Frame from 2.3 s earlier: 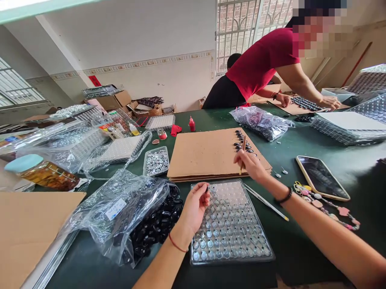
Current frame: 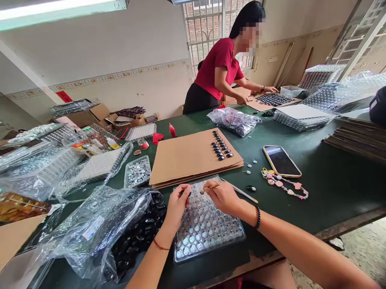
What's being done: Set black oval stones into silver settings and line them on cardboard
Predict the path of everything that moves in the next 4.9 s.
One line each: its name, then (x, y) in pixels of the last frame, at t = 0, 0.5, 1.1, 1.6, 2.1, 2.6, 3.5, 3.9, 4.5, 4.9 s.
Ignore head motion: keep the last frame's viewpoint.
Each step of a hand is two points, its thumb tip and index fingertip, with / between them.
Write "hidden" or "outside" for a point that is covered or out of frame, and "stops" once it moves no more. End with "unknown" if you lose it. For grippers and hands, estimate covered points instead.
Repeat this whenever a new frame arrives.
thin wooden applicator stick: (211, 188) (210, 189) (210, 189) (210, 189) (211, 187) (213, 186) (215, 187) (215, 186) (219, 192) (217, 197)
black oval stone: (182, 193) (184, 193) (184, 193) (185, 194) (185, 194) (187, 195) (183, 194) (185, 194) (198, 199) (198, 200)
left hand: (191, 187)/(192, 190) (193, 187)/(194, 190) (194, 188)/(195, 191) (195, 189)/(196, 192) (194, 188)/(196, 192) (196, 190)/(197, 193) (191, 188)/(192, 190) (193, 189)/(194, 190) (206, 202)/(205, 196) (206, 203)/(206, 196)
right hand: (206, 189)/(204, 193) (205, 190)/(204, 195) (205, 190)/(204, 195) (206, 189)/(204, 194) (206, 189)/(205, 196) (207, 187)/(207, 194) (208, 188)/(209, 196) (209, 188)/(209, 195) (210, 193)/(205, 197) (208, 198)/(205, 200)

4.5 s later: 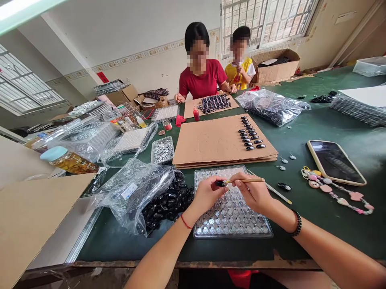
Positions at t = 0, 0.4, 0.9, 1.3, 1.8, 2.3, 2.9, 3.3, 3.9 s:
thin wooden applicator stick: (247, 181) (245, 186) (251, 176) (253, 173) (254, 169) (251, 180) (248, 191) (245, 192) (238, 195)
black oval stone: (220, 184) (221, 185) (220, 182) (220, 181) (164, 146) (219, 186) (221, 189) (220, 189) (217, 189)
left hand: (229, 188)/(228, 181) (230, 189)/(229, 183) (229, 186)/(227, 180) (229, 186)/(227, 181) (173, 146)/(171, 144) (229, 192)/(228, 186) (230, 194)/(229, 184) (229, 194)/(228, 184) (227, 191)/(229, 189)
right hand: (237, 181)/(230, 183) (235, 185)/(229, 187) (242, 176)/(235, 181) (245, 172)/(237, 176) (250, 168)/(240, 172) (240, 182)/(233, 185) (235, 191)/(231, 193) (233, 192)/(229, 194) (227, 195)/(224, 198)

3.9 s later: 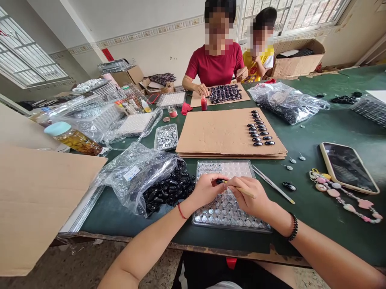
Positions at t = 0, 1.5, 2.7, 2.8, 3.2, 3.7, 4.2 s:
thin wooden applicator stick: (241, 189) (250, 169) (247, 187) (247, 188) (238, 190) (256, 168) (273, 160)
black oval stone: (220, 181) (224, 184) (223, 183) (223, 185) (222, 183) (222, 175) (235, 161)
left hand: (231, 184)/(231, 182) (237, 192)/(232, 183) (234, 191)/(233, 183) (234, 191)/(233, 183) (232, 187)/(233, 183) (229, 178)/(230, 176) (238, 155)/(239, 155)
right hand: (231, 188)/(227, 190) (248, 166)/(239, 176) (237, 187)/(234, 190) (237, 186)/(233, 190) (233, 192)/(229, 195) (254, 162)/(246, 173) (273, 153)/(258, 164)

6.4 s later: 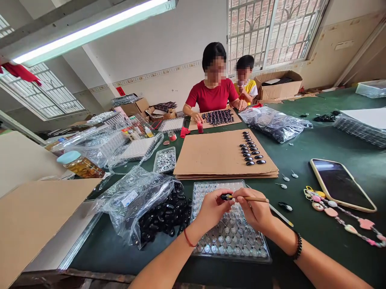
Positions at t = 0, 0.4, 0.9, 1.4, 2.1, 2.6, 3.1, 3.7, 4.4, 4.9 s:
thin wooden applicator stick: (249, 198) (248, 201) (236, 204) (246, 181) (262, 170) (263, 171) (232, 184) (226, 204) (236, 196) (246, 187)
black oval stone: (226, 197) (226, 197) (222, 196) (217, 187) hidden hidden (240, 144) stops
left hand: (236, 201)/(237, 196) (238, 203)/(237, 196) (230, 196)/(234, 194) (224, 185)/(225, 185) (242, 136)/(241, 138) (241, 135)/(239, 135) (203, 188)/(205, 187) (211, 198)/(215, 191) (201, 185)/(207, 187) (183, 170)/(183, 165)
right hand: (239, 199)/(234, 201) (239, 200)/(235, 204) (234, 204)/(230, 207) (248, 176)/(238, 184) (267, 163)/(252, 173) (265, 164)/(252, 172) (228, 185)/(225, 188) (222, 204)/(217, 204) (230, 196)/(226, 196) (246, 185)/(240, 184)

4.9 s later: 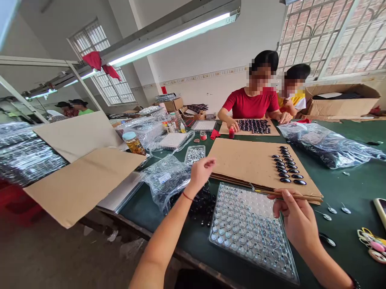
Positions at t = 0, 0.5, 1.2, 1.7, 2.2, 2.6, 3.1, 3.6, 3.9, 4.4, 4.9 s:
thin wooden applicator stick: (283, 195) (282, 199) (280, 202) (284, 188) (283, 187) (288, 192) (281, 209) (274, 211) (274, 211) (282, 190) (304, 186)
black oval stone: hidden hidden hidden (235, 182) (244, 191) (248, 201) (246, 200) (247, 201) (250, 201) (251, 188) hidden
black oval stone: hidden hidden hidden (226, 191) (232, 198) (239, 207) (238, 201) (239, 202) (241, 207) hidden hidden
left hand: (218, 164)/(217, 160) (220, 211)/(226, 196) (216, 195)/(214, 196) (233, 176)/(239, 181) (241, 188)/(244, 188) (251, 196)/(250, 201) (257, 208)/(253, 203) (256, 209)/(256, 203) (252, 198)/(256, 200) (257, 187)/(254, 189) (280, 142)/(277, 143)
right hand: (284, 193)/(277, 191) (280, 196)/(272, 195) (275, 198)/(269, 199) (287, 185)/(279, 188) (285, 184)/(276, 188) (287, 189)/(278, 192) (275, 209)/(266, 208) (268, 208)/(261, 209) (266, 209)/(260, 210) (289, 186)/(275, 192) (315, 179)/(298, 185)

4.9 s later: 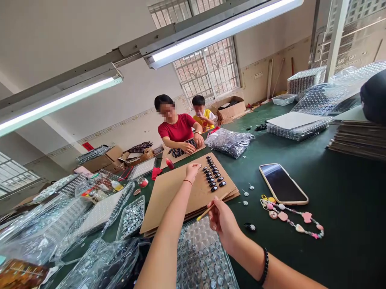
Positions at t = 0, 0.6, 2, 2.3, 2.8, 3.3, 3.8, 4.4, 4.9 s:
thin wooden applicator stick: (212, 207) (213, 207) (212, 208) (212, 208) (211, 211) (199, 233) (199, 240) (199, 242) (194, 248)
black oval stone: hidden hidden hidden hidden hidden (149, 268) (148, 278) (156, 266) (168, 269)
left hand: (201, 163)/(201, 164) (205, 163)/(204, 164) (204, 162)/(203, 162) (204, 162)/(204, 162) (186, 218)/(186, 207) (151, 250)/(162, 246) (154, 255)/(163, 253) (166, 257)/(170, 259) (180, 263)/(185, 256)
right hand: (214, 196)/(210, 208) (215, 195)/(210, 207) (215, 194)/(210, 207) (215, 195)/(210, 207) (213, 199)/(210, 210) (199, 222)/(198, 235) (193, 238)/(194, 247) (193, 246)/(198, 255) (188, 252)/(188, 253)

